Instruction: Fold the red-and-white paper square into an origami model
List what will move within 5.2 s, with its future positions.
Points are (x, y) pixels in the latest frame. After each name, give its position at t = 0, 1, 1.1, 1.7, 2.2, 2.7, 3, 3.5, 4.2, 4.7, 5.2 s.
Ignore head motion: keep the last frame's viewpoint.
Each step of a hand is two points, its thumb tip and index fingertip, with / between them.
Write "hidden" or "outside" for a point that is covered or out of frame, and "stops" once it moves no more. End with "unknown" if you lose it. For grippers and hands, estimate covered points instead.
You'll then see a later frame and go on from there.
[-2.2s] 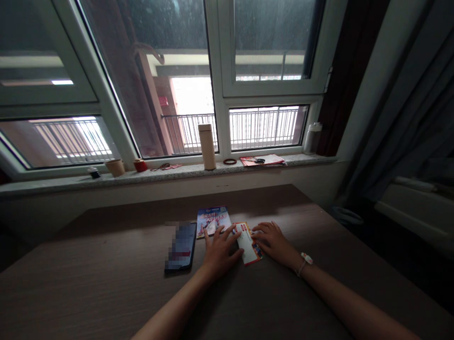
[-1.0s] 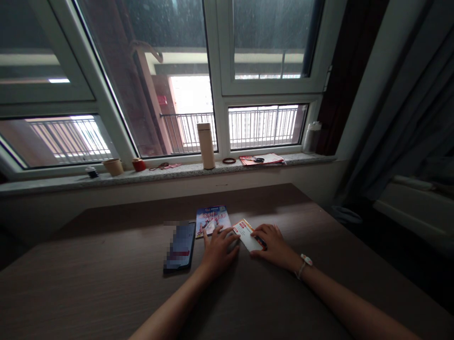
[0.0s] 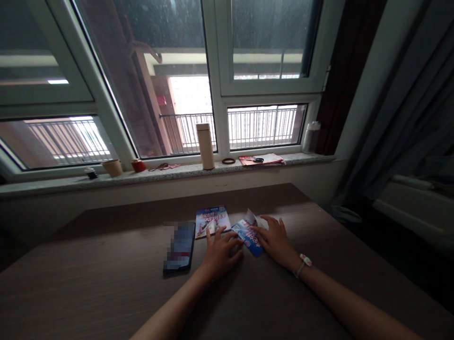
left hand: (241, 252)/(243, 243) (240, 251)/(248, 240) (242, 252)/(248, 240) (247, 262)/(246, 240) (246, 259)/(246, 241) (239, 247)/(243, 246) (238, 245)/(242, 237) (236, 242)/(243, 231) (239, 245)/(243, 241) stops
right hand: (260, 235)/(251, 227) (263, 244)/(251, 240) (261, 244)/(251, 239) (261, 260)/(252, 239) (260, 256)/(253, 243) (258, 251)/(257, 247) (262, 240)/(260, 237) (261, 234)/(257, 223) (257, 240)/(255, 237) (257, 239)/(251, 235) (257, 238)/(251, 234)

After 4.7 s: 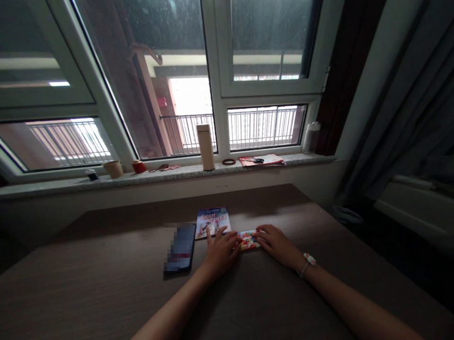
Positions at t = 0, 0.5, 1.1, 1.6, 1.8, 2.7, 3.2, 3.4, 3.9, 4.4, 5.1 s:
right hand: (258, 240)/(252, 236) (258, 239)/(251, 235) (256, 243)/(251, 235) (256, 242)/(251, 234) (256, 242)/(251, 234) (256, 243)/(249, 235) (256, 243)/(247, 234) (255, 245)/(247, 234) stops

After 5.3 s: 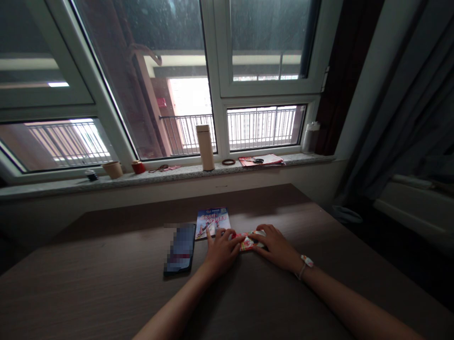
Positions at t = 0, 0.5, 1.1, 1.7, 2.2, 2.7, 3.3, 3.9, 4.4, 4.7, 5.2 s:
left hand: (239, 244)/(246, 238) (240, 245)/(246, 238) (244, 251)/(246, 241) (246, 252)/(247, 248) (244, 248)/(247, 247) (243, 251)/(248, 243) stops
right hand: (253, 248)/(248, 236) (255, 244)/(248, 236) (256, 243)/(250, 235) (256, 237)/(250, 233) (256, 237)/(252, 238) (256, 242)/(251, 239) (256, 240)/(251, 239) (260, 256)/(252, 237) (262, 260)/(255, 237) (260, 258)/(257, 241) (260, 241)/(259, 240)

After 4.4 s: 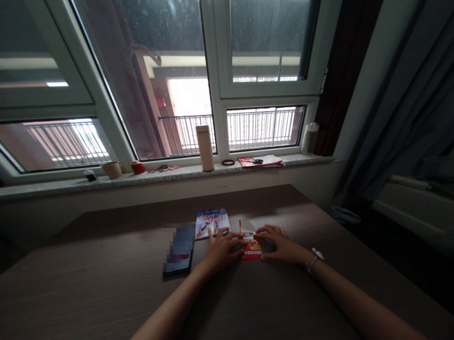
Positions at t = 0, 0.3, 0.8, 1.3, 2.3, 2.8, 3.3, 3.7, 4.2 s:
right hand: (261, 260)/(254, 237) (259, 258)/(256, 242) (259, 241)/(258, 241) (260, 234)/(257, 232) (258, 236)/(253, 229) (259, 230)/(254, 224) (259, 230)/(255, 221) (257, 233)/(254, 231) (257, 244)/(254, 230)

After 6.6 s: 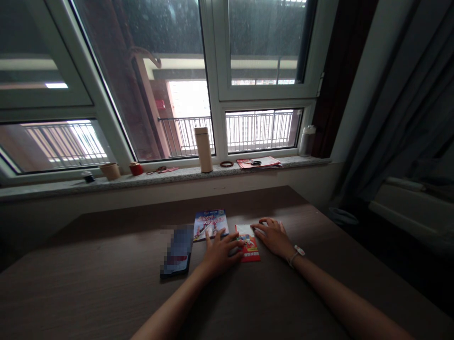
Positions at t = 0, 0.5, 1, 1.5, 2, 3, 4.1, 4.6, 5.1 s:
right hand: (256, 231)/(252, 226) (257, 232)/(251, 223) (254, 235)/(251, 229) (256, 250)/(252, 229) (260, 260)/(253, 230) (259, 244)/(255, 241) (258, 236)/(251, 225) (253, 237)/(251, 223) (254, 233)/(250, 228)

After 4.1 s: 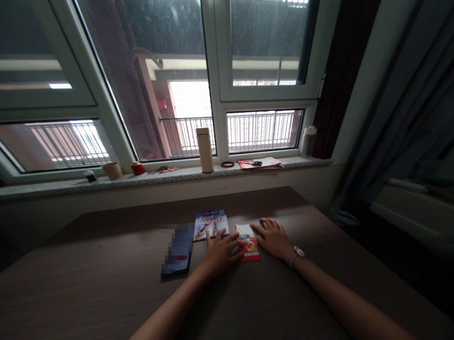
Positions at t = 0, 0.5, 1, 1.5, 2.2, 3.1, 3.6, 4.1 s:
right hand: (258, 236)/(251, 225) (253, 237)/(252, 223) (254, 233)/(250, 229) (255, 247)/(251, 229) (260, 263)/(253, 229) (257, 238)/(254, 237) (255, 236)/(251, 227) (255, 235)/(250, 223)

